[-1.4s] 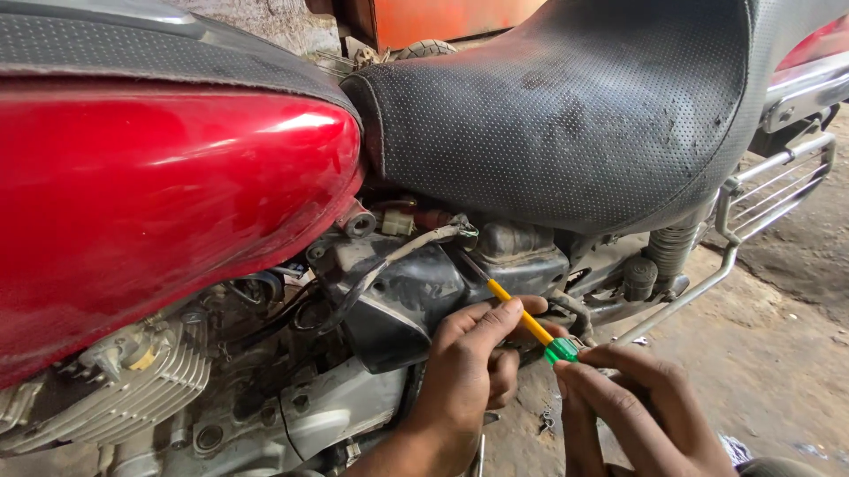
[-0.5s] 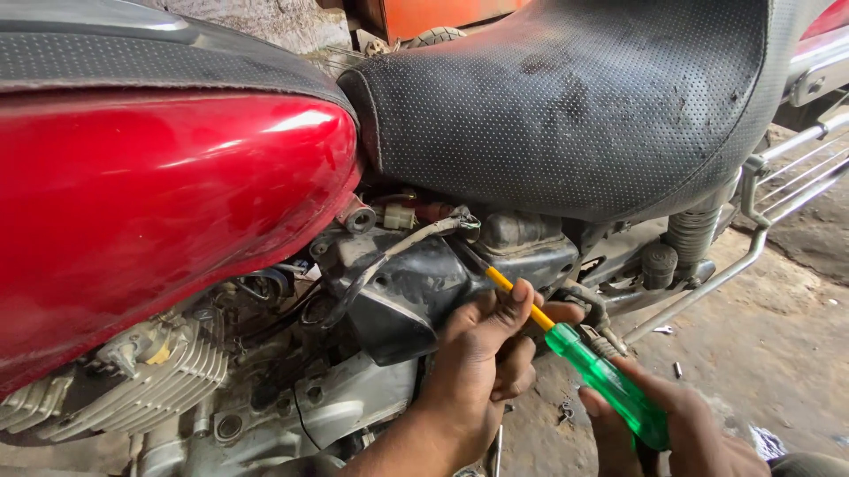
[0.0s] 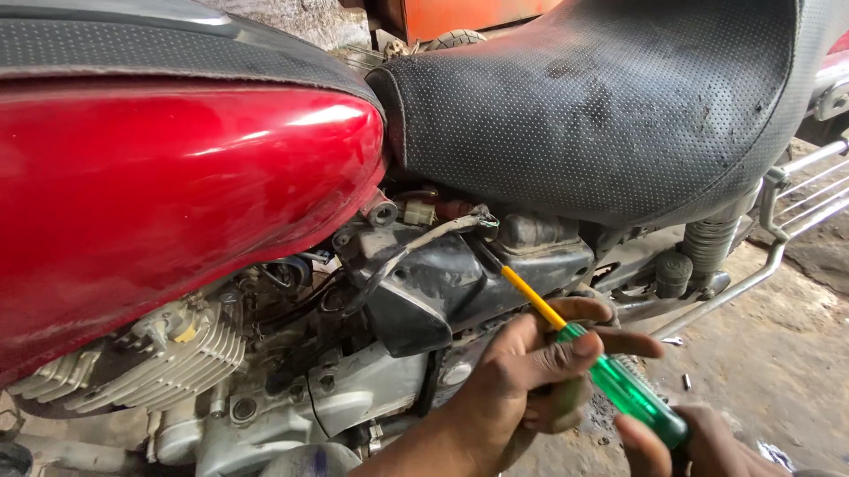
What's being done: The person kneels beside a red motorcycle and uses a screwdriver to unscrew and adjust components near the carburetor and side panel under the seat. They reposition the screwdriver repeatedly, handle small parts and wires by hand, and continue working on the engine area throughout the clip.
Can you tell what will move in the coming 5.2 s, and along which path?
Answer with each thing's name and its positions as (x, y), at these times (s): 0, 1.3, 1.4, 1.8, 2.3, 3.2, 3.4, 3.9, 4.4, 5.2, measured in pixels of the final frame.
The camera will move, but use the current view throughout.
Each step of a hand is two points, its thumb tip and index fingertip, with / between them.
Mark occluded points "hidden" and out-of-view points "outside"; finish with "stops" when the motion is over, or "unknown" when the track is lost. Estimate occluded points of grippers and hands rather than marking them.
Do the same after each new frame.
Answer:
green and yellow screwdriver: (560, 325) (538, 322) (546, 320) (527, 334) (527, 332) (530, 339) (537, 337) (546, 350) (544, 354) (548, 358)
left hand: (574, 313)/(585, 316) (519, 297)/(555, 319) (512, 290)/(549, 316) (490, 287)/(529, 307) (507, 290)/(534, 303) (521, 287)/(530, 321) (501, 278)/(524, 321) (515, 301)/(539, 324) (518, 302)/(540, 327) (513, 309)/(544, 332)
right hand: (632, 401)/(657, 385) (626, 410)/(664, 362) (653, 429)/(684, 383) (606, 434)/(621, 393) outside/(606, 402) (591, 450)/(602, 387) (601, 444)/(614, 378) (607, 442)/(621, 387) (593, 449)/(605, 385) (609, 463)/(593, 399)

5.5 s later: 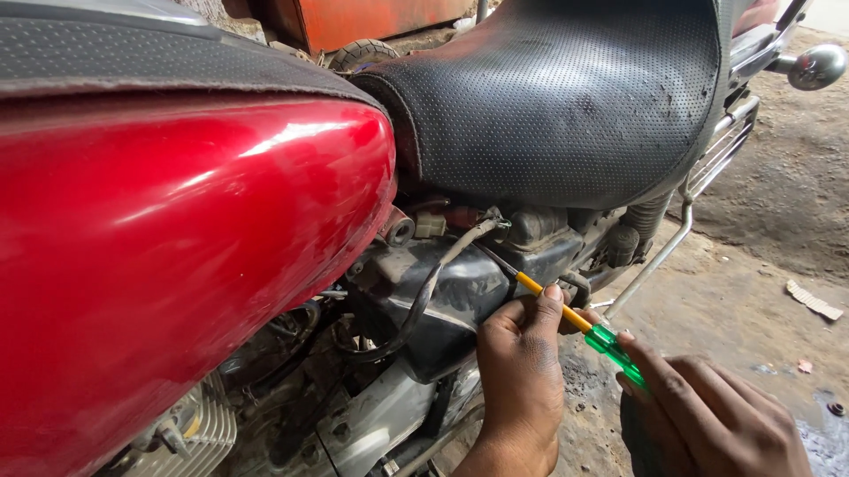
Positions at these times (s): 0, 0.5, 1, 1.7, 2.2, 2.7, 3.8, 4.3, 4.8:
green and yellow screwdriver: (581, 325) (553, 315) (572, 305) (581, 313) (591, 289) (591, 337) (556, 303) (554, 340) (550, 397)
left hand: (550, 287)/(581, 303) (521, 275)/(556, 294) (543, 359)/(562, 348) (489, 413)/(505, 404) (529, 427)/(550, 426) unknown
right hand: (635, 398)/(627, 338) (583, 346)/(579, 349) (600, 348)/(593, 322) (622, 330)/(587, 336) (607, 344)/(582, 290) (619, 345)/(610, 333) (593, 341)/(576, 303) unknown

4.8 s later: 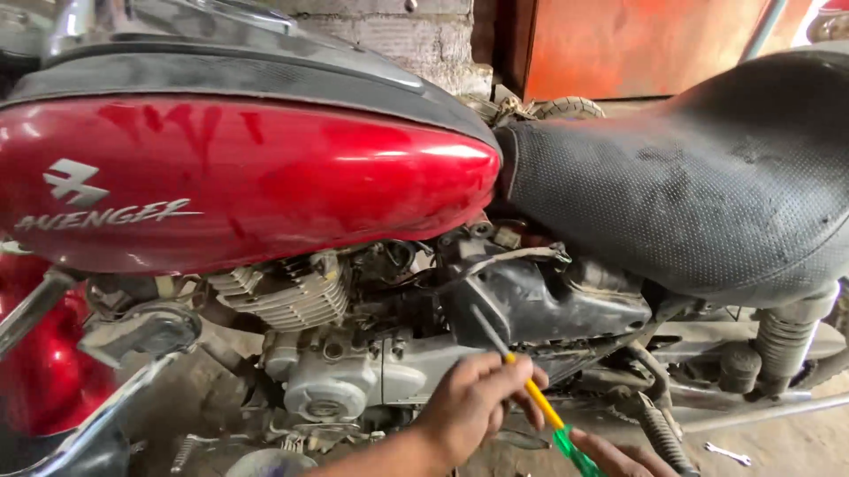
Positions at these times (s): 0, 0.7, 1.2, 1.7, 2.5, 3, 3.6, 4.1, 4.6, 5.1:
green and yellow screwdriver: (544, 408) (463, 336) (458, 333) (459, 334) (459, 324) (464, 315) (460, 331) (475, 345) (453, 366) (439, 333)
left hand: (524, 363)/(543, 386) (453, 290)/(465, 323) (449, 273)/(456, 306) (450, 272)/(455, 307) (460, 284)/(470, 307) (441, 278)/(469, 297) (448, 294)/(480, 323) (445, 303)/(479, 335) (432, 326)/(458, 333) (402, 327)/(409, 342)

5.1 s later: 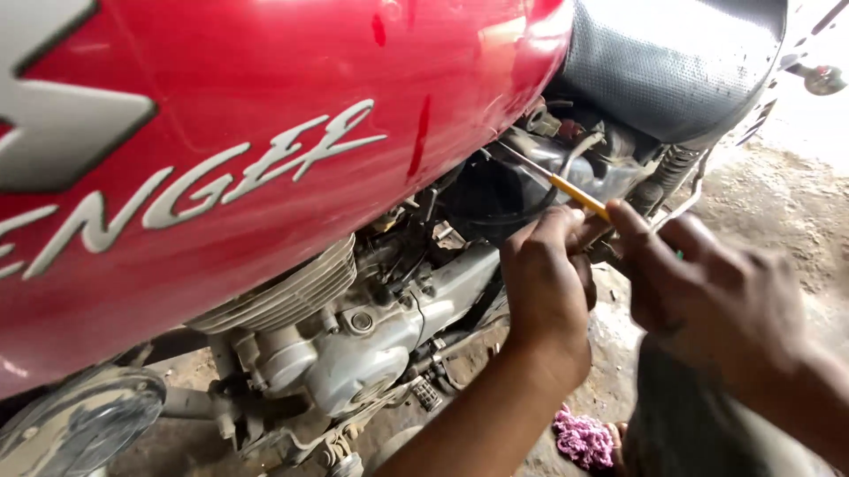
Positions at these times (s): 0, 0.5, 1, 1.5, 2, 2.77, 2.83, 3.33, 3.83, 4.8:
green and yellow screwdriver: (597, 208) (610, 215) (604, 295) (577, 346) (571, 326) (525, 302) (525, 298) (519, 293) (540, 280) (539, 282)
left hand: (577, 209)/(607, 221) (558, 203)/(587, 212) (523, 294)/(536, 278) (490, 268)/(488, 256) (492, 249)/(487, 244) (483, 241)/(484, 239) (485, 244)/(483, 237) (483, 257)/(485, 252) (517, 268)/(519, 275) (503, 260)/(501, 250)
right hand: (634, 269)/(619, 209) (624, 229)/(605, 214) (632, 338)/(611, 299) (610, 378)/(588, 345) (594, 364)/(587, 327) (544, 336)/(536, 308) (545, 333)/(537, 305) (537, 320)/(534, 286) (579, 298)/(574, 288) (567, 307)/(554, 308)

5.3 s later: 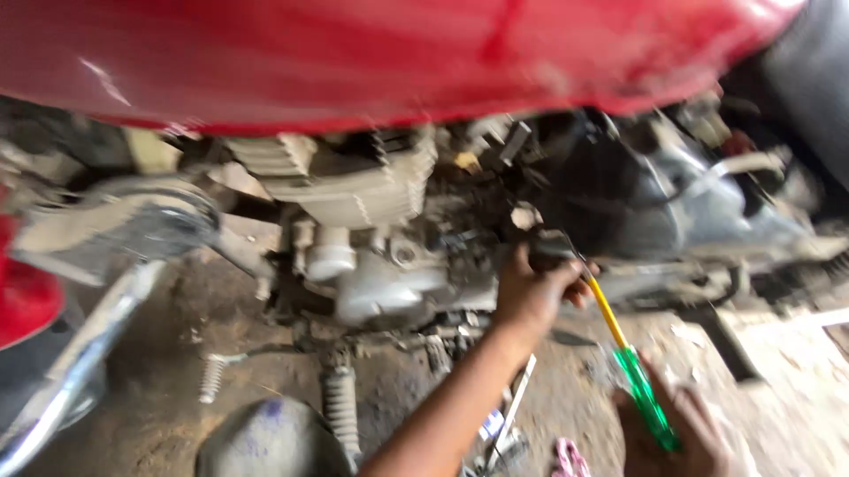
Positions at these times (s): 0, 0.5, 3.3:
green and yellow screwdriver: (624, 331) (625, 333) (512, 389)
left hand: (580, 268)/(573, 254) (572, 236)/(582, 235) (552, 263)/(571, 281)

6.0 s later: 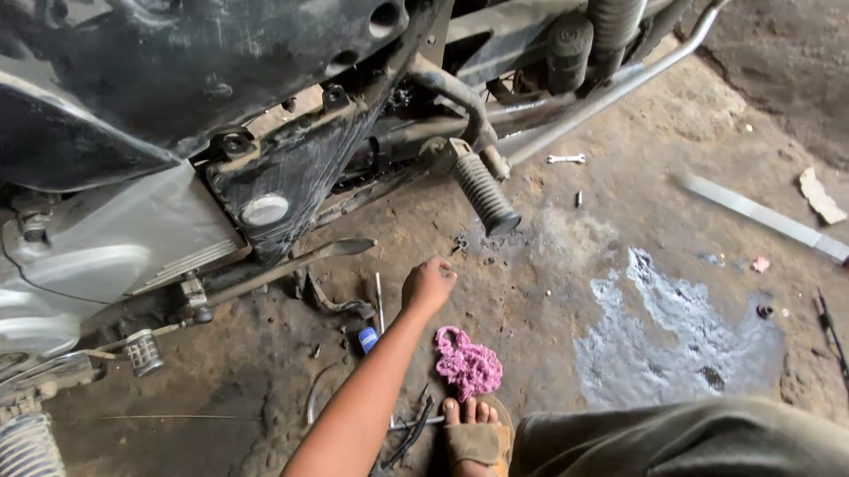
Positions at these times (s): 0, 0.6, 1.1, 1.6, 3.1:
green and yellow screwdriver: hidden hidden hidden (45, 250) (154, 282)
small metal clip: hidden hidden (117, 293) outside (50, 187)
left hand: (456, 278)/(449, 270) (450, 326)/(448, 320) (96, 316)/(116, 294) outside (11, 212)/(43, 196)

